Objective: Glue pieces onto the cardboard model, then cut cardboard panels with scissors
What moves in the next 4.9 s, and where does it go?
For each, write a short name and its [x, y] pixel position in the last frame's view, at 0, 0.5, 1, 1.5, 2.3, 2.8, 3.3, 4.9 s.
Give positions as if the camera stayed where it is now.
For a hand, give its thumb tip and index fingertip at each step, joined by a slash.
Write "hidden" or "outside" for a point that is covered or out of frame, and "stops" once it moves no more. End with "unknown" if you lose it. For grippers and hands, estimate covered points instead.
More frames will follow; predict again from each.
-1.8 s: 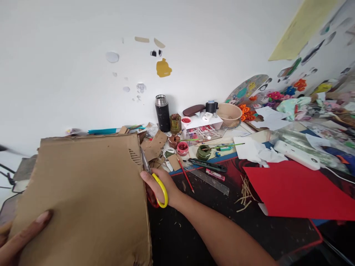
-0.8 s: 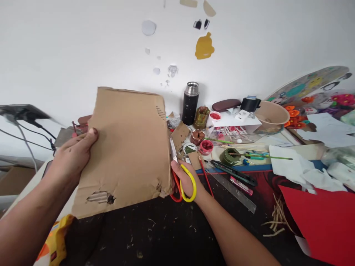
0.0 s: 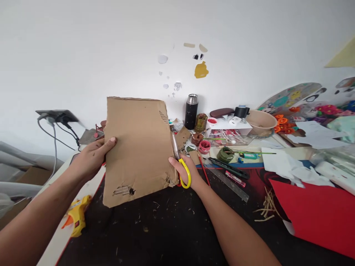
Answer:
large brown cardboard sheet: [139, 149] [134, 158] [113, 141] [85, 120] [104, 131] [110, 132] [112, 136] [116, 137]
scissors with yellow and red handles: [179, 164] [180, 163] [177, 166] [174, 168] stops
left hand: [120, 138]/[120, 143] [119, 152]/[114, 152] unknown
right hand: [168, 158]/[169, 163] [170, 158]/[172, 164] [173, 154]/[165, 162] [171, 159]/[162, 164] [164, 164]/[162, 169] [164, 162]/[163, 170] [164, 162]/[165, 171] [161, 165]/[164, 171]

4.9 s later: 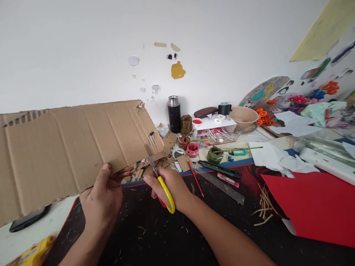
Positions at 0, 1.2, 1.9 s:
left hand: [116, 163]/[108, 169] [116, 165]/[116, 166] [119, 163]/[120, 164]
right hand: [142, 179]/[149, 184] [146, 173]/[155, 183] [152, 173]/[155, 183]

